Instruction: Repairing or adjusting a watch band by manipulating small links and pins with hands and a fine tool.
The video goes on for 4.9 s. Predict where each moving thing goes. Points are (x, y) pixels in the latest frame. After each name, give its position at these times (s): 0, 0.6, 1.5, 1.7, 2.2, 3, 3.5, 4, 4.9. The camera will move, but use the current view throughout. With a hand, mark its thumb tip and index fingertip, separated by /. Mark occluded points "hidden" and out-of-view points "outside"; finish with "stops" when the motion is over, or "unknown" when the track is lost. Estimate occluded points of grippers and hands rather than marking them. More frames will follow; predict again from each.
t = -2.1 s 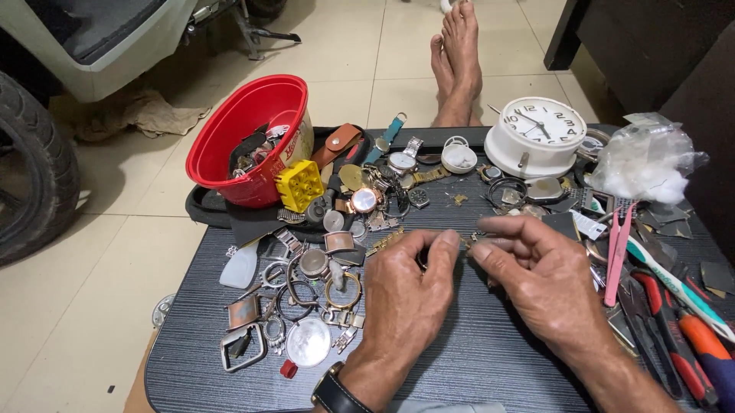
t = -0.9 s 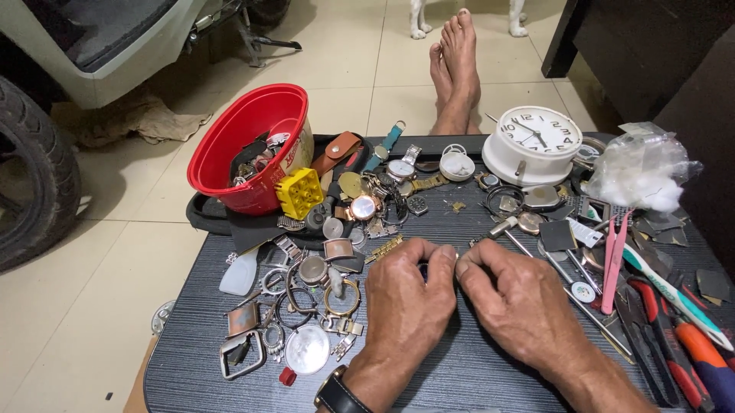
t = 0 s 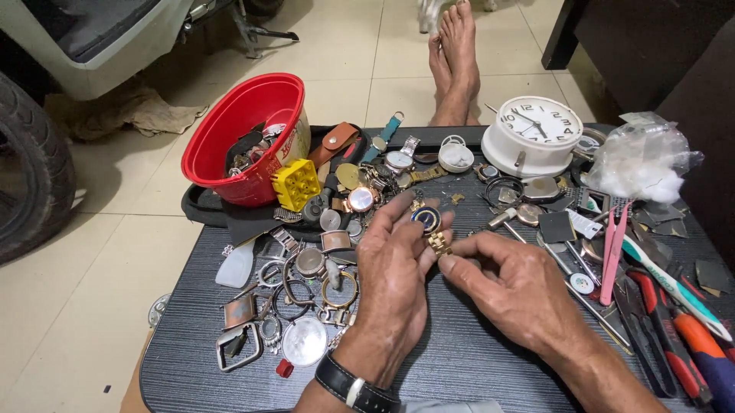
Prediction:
gold metal-band wristwatch: (430, 226) (434, 222) (428, 223) (429, 222) (437, 248) (438, 237) (435, 238) (444, 246) (449, 240)
small metal band clasp piece: hidden hidden hidden hidden hidden (476, 235) (471, 226) (465, 216) (454, 227)
left hand: (420, 229)/(411, 195) (422, 224)/(405, 194) (411, 218)/(397, 194) (413, 218)/(398, 193) (481, 249)/(465, 230) (432, 233)/(437, 238) (424, 232)/(430, 237) (435, 234)/(443, 239) (442, 240)/(448, 243)
right hand: (450, 270)/(449, 269) (469, 247)/(464, 246) (486, 254)/(486, 220) (496, 250)/(496, 209) (503, 237)/(511, 202) (498, 234)/(493, 218) (452, 255)/(458, 247) (469, 234)/(473, 217) (463, 242)/(454, 228)

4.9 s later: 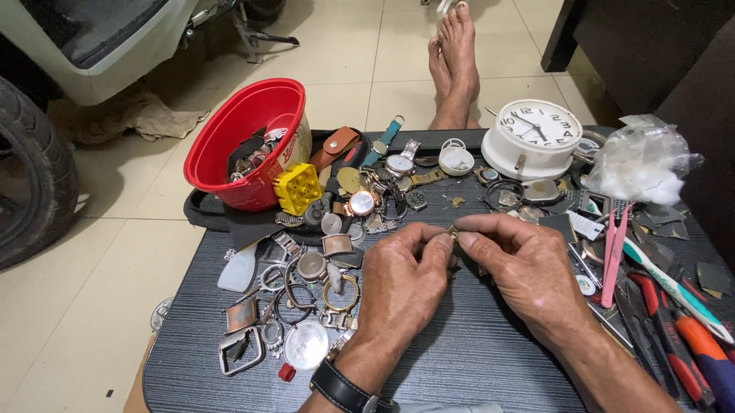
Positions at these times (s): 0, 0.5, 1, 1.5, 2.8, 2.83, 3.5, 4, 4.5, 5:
gold metal-band wristwatch: (450, 243) (449, 245) (443, 241) (448, 243) (434, 224) (435, 224) (437, 221) (434, 216) (440, 218) (434, 214)
small watchmaker's hammer: hidden hidden hidden hidden (508, 227) (508, 228) (487, 249) (495, 260) (490, 259) (497, 263)
left hand: (443, 243)/(449, 246) (444, 242)/(453, 248) (437, 232)/(445, 242) (440, 236)/(451, 245) (428, 221)/(438, 223) (429, 221)/(439, 223) (430, 220)/(440, 222) (430, 214)/(440, 221) (435, 220)/(443, 223) (426, 213)/(432, 216)
right hand: (464, 245)/(455, 231) (463, 250)/(457, 224) (466, 246)/(460, 230) (465, 249)/(456, 258) (518, 235)/(535, 258) (519, 235)/(536, 257) (495, 259)/(513, 280) (479, 229)/(474, 225) (472, 226)/(467, 218) (482, 233)/(481, 227)

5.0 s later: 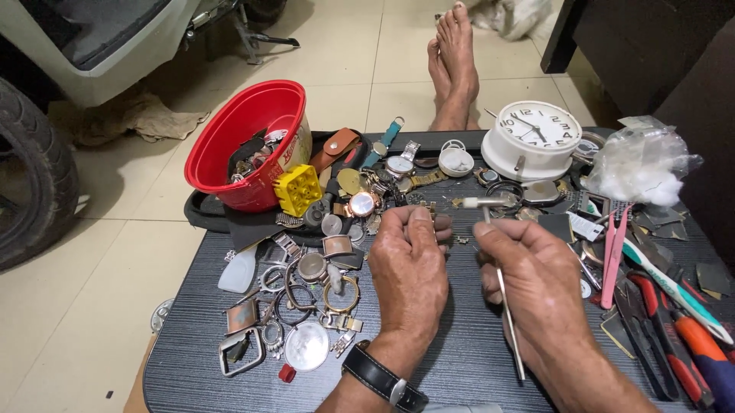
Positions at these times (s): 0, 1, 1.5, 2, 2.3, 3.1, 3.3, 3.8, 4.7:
gold metal-band wristwatch: (434, 215) (448, 218) (455, 220) (440, 236) (428, 244) (427, 244) (426, 245) (427, 244) (432, 246)
small watchmaker's hammer: (497, 264) (508, 256) (504, 241) (484, 224) (489, 208) (474, 204) (479, 195) (488, 191) (466, 213)
left hand: (427, 214)/(433, 217) (444, 219)/(450, 224) (454, 227)/(460, 234) (433, 215)/(445, 217) (426, 213)/(438, 215) (430, 212)/(437, 216) (431, 213)/(436, 217) (428, 213)/(435, 216) (431, 217)/(442, 215)
right hand: (482, 234)/(481, 228) (484, 215)/(471, 213) (463, 217)/(460, 221) (484, 231)/(462, 236) (487, 229)/(485, 228) (477, 226)/(476, 229) (488, 213)/(484, 227) (491, 211)/(486, 222) (467, 229)/(463, 247)

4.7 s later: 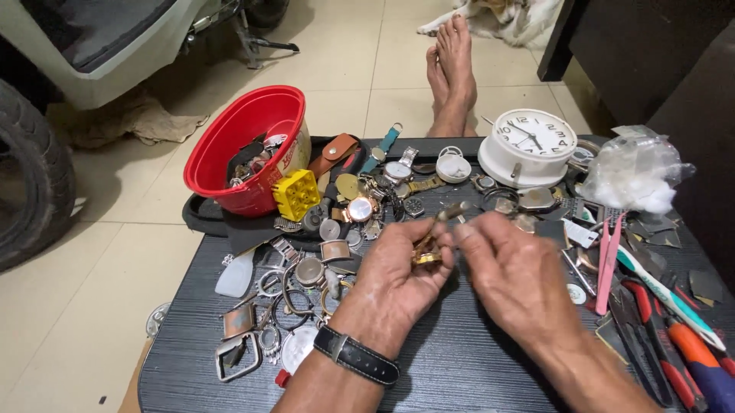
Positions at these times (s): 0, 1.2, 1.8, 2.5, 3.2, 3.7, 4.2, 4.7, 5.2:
gold metal-band wristwatch: (427, 250) (448, 229) (448, 231) (426, 256) (433, 250) stops
small watchmaker's hammer: (459, 218) (494, 275) (494, 272) (479, 240) (473, 222) (469, 234) (469, 230) (459, 241) (470, 225)
left hand: (425, 222)/(437, 219) (443, 216)/(451, 219) (444, 221)/(451, 225) (433, 222)/(447, 225) (445, 238)/(452, 238) (442, 250)/(434, 249) (430, 253)/(418, 206) stops
right hand: (461, 234)/(458, 251) (486, 236)/(467, 240) (485, 235)/(474, 240) (465, 244)/(451, 230) (461, 236)/(455, 236) (481, 255)/(478, 258) (483, 251)/(481, 247) (476, 257)/(472, 260) (485, 247)/(478, 247)

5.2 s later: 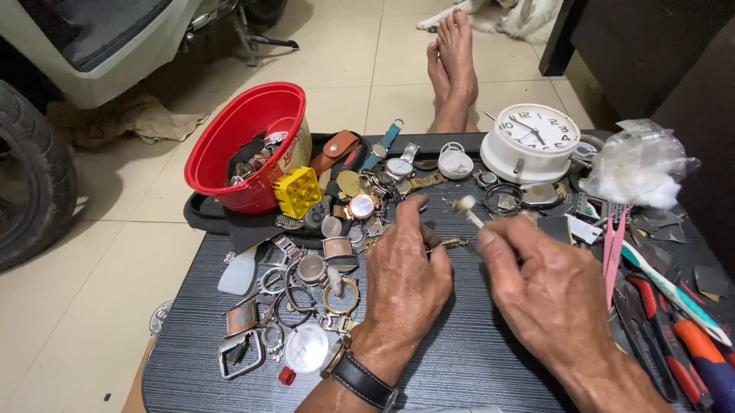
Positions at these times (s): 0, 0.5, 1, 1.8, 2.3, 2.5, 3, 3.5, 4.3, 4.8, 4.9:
gold metal-band wristwatch: (442, 243) (452, 241) (442, 242) (442, 243) (435, 232) (426, 229) (444, 233) (440, 235) (428, 231) (442, 233) (437, 233)
small watchmaker's hammer: (474, 220) (487, 221) (473, 233) (461, 230) (489, 227) (490, 228) (499, 228) (499, 228) (499, 228) (504, 229) (506, 215)
left hand: (433, 251)/(425, 199) (437, 250)/(447, 240) (436, 251)/(424, 200) (435, 252)/(421, 200) (433, 238)/(439, 229) (436, 233)/(440, 222) (437, 227)/(438, 224) (432, 225)/(431, 224) (435, 237)/(431, 211) (436, 242)/(433, 197) (433, 241)/(428, 194)
right hand: (490, 242)/(482, 242) (500, 241)/(499, 245) (490, 253)/(486, 250) (486, 252)/(480, 257) (507, 243)/(508, 236) (501, 245)/(501, 228) (457, 248)/(455, 235) (445, 265)/(445, 231) (487, 249)/(487, 230) (529, 246)/(540, 270) (529, 233)/(546, 253)

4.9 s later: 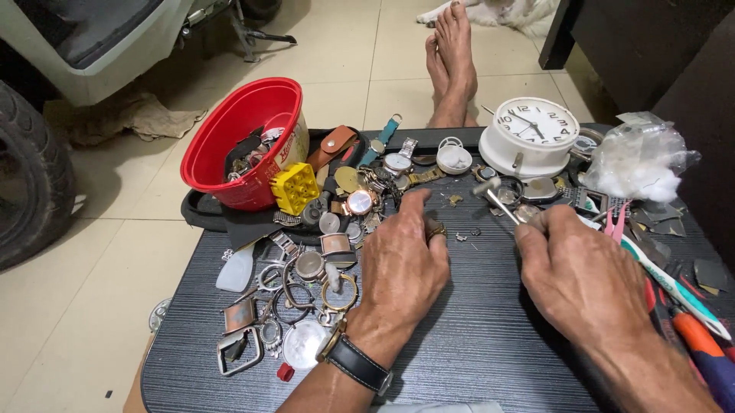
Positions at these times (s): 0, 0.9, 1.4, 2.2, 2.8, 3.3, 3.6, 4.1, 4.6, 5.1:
gold metal-band wristwatch: (435, 228) (444, 235) (452, 231) (452, 231) (450, 229) (450, 230) (442, 228) (443, 232) (425, 224) hidden
small watchmaker's hammer: (504, 210) (464, 203) (480, 227) (489, 212) (482, 227) (499, 209) (499, 212) (496, 216) (498, 217) (493, 209)
left hand: (430, 237)/(425, 190) (435, 242)/(440, 235) (435, 235)/(437, 236) (437, 236)/(437, 238) (436, 235)/(437, 236) (436, 236)/(436, 236) (437, 236)/(440, 222) (440, 235)/(443, 225) (438, 218)/(437, 217) (460, 234)/(454, 247)
right hand: (528, 229)/(544, 249) (462, 234)/(465, 233) (503, 257)/(497, 264) (515, 242)/(518, 265) (505, 257)/(504, 273) (515, 238)/(519, 256) (517, 241)/(518, 255) (514, 244)/(513, 256) (520, 246)/(520, 236) (471, 237)/(465, 240)

